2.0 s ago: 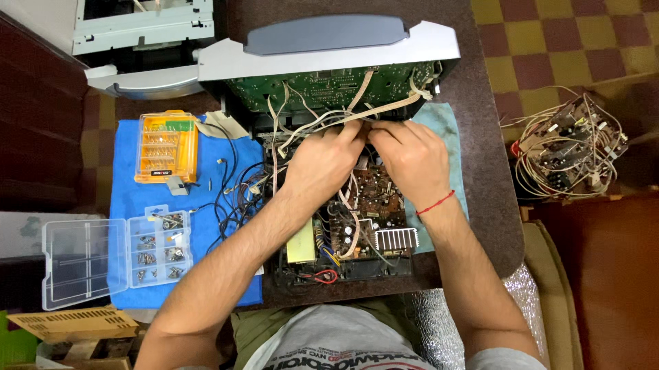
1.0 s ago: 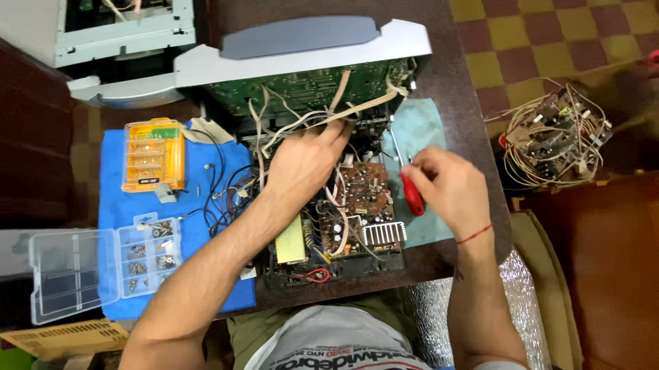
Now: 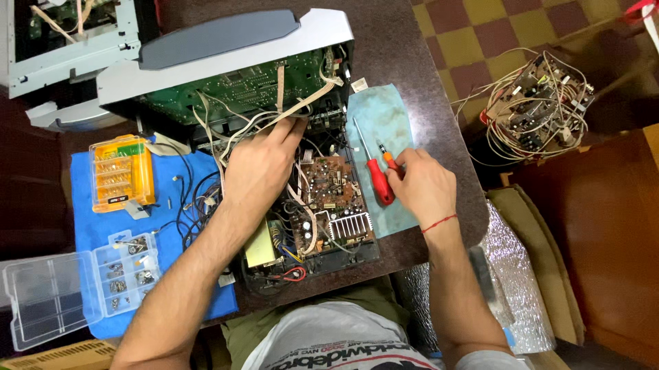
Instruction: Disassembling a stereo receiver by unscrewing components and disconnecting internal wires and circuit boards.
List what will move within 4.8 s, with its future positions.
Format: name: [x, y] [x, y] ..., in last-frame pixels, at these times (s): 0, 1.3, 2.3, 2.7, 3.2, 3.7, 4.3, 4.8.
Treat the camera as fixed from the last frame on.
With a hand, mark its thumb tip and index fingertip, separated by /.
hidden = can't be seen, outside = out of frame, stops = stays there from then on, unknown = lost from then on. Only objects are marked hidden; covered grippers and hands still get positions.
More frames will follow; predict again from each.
orange precision screwdriver: [392, 164] [339, 105] [328, 104] [315, 106] [313, 98] [313, 103] stops
left hand: [285, 147]/[303, 123] [285, 146]/[302, 125] [285, 146]/[301, 123] [287, 144]/[300, 123] [299, 137]/[300, 127] [308, 133]/[302, 121] stops
right hand: [388, 173]/[399, 166] [339, 110]/[357, 85] [327, 110]/[343, 85] [312, 111]/[312, 86] [302, 106]/[312, 76] [314, 106]/[307, 80] stops

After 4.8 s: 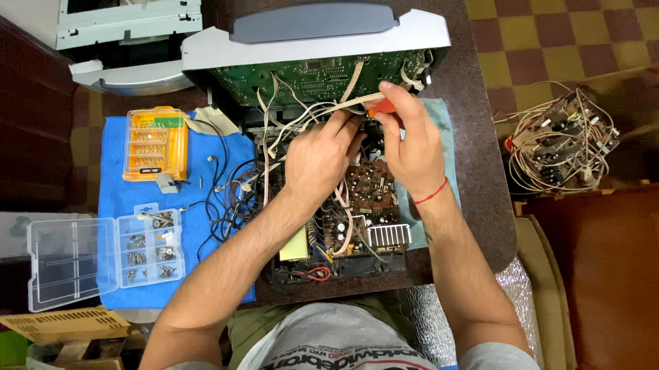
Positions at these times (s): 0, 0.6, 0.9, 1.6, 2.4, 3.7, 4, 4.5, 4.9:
right hand: [382, 112]/[385, 82] [379, 117]/[386, 83] [383, 113]/[393, 83] [369, 114]/[377, 87] [370, 112]/[374, 85] [367, 117]/[383, 100] [376, 114]/[373, 95] [372, 109]/[366, 88] [368, 107]/[381, 81]

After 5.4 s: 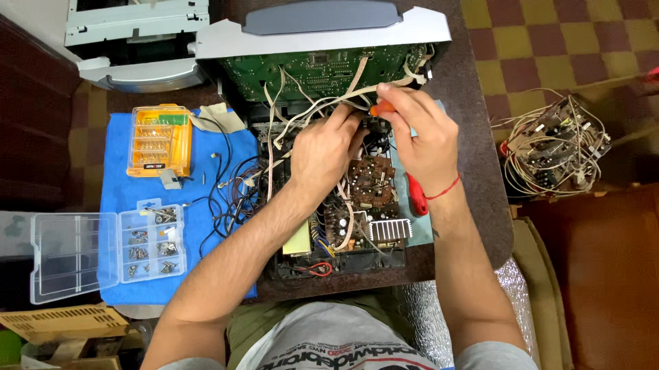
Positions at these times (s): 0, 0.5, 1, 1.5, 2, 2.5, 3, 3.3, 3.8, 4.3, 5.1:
orange precision screwdriver: [381, 108] [383, 105] [387, 99] [379, 100] [365, 96] [368, 98] [380, 97] [376, 101] [375, 103] [379, 102] [373, 103]
right hand: [385, 108]/[379, 87] [379, 101]/[381, 83] [390, 102]/[394, 71] [374, 103]/[378, 76] [362, 102]/[362, 74] [372, 105]/[367, 77] [371, 101]/[388, 78] [371, 103]/[383, 87] [383, 103]/[374, 83] [378, 101]/[385, 83] [364, 102]/[375, 93]

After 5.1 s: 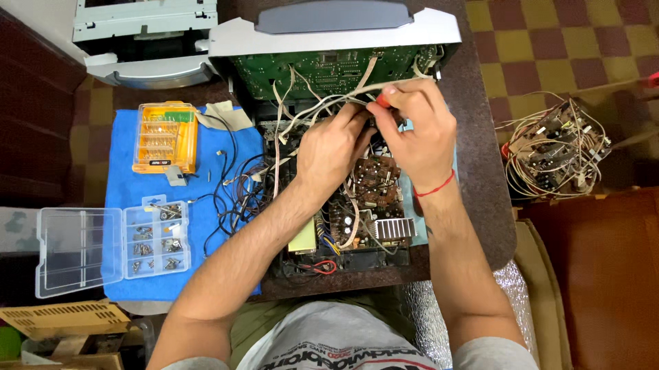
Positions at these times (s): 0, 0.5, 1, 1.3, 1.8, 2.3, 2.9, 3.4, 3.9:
right hand: [373, 100]/[385, 91] [378, 99]/[378, 82] [381, 103]/[391, 89] [385, 107]/[392, 87] [377, 109]/[387, 95] [375, 99]/[391, 87] [377, 104]/[384, 86] [381, 104]/[376, 86] [374, 106]/[387, 88]

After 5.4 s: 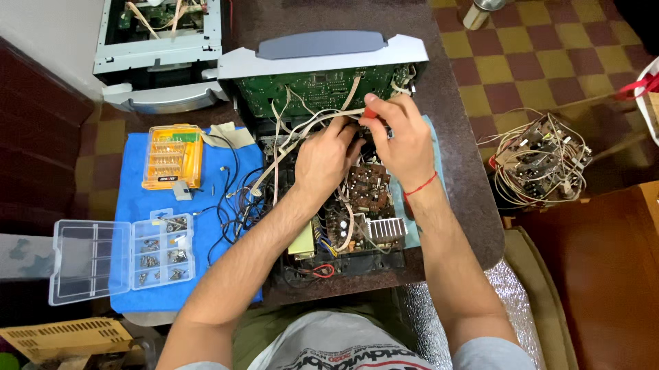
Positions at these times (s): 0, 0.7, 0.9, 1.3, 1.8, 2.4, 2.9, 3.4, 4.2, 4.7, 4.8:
right hand: [365, 115]/[368, 97] [372, 121]/[370, 103] [372, 120]/[372, 105] [362, 121]/[365, 105] [370, 121]/[364, 102] [357, 119]/[361, 105] [367, 124]/[368, 109] [370, 117]/[363, 103] [378, 116]/[371, 92] [372, 117]/[362, 103] [365, 117]/[364, 101]

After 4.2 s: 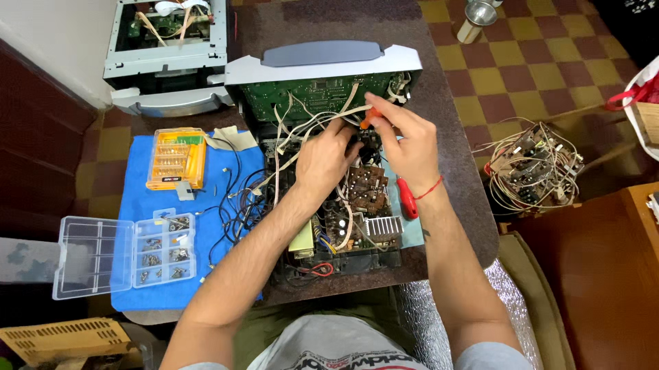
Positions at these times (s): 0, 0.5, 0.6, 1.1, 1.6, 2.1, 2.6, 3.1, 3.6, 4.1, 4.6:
orange precision screwdriver: [369, 118] [365, 119] [365, 118] [367, 122] [364, 119] [362, 116] [375, 115] [367, 113] [372, 127] [439, 162] [430, 178]
left hand: [360, 148]/[351, 137] [360, 149]/[351, 138] [360, 147]/[351, 137] [360, 150]/[351, 137] [360, 148]/[351, 137] [360, 148]/[351, 135] [361, 148]/[353, 136] [359, 148]/[351, 136] [360, 147]/[353, 134] [361, 145]/[355, 133] [363, 154]/[363, 148]
right hand: [374, 116]/[367, 93] [369, 117]/[359, 103] [362, 117]/[361, 102] [357, 120]/[362, 95] [371, 117]/[362, 101] [362, 113]/[359, 99] [364, 115]/[378, 101] [360, 116]/[365, 97] [370, 130]/[377, 109] [440, 165]/[460, 161] [418, 187]/[435, 186]

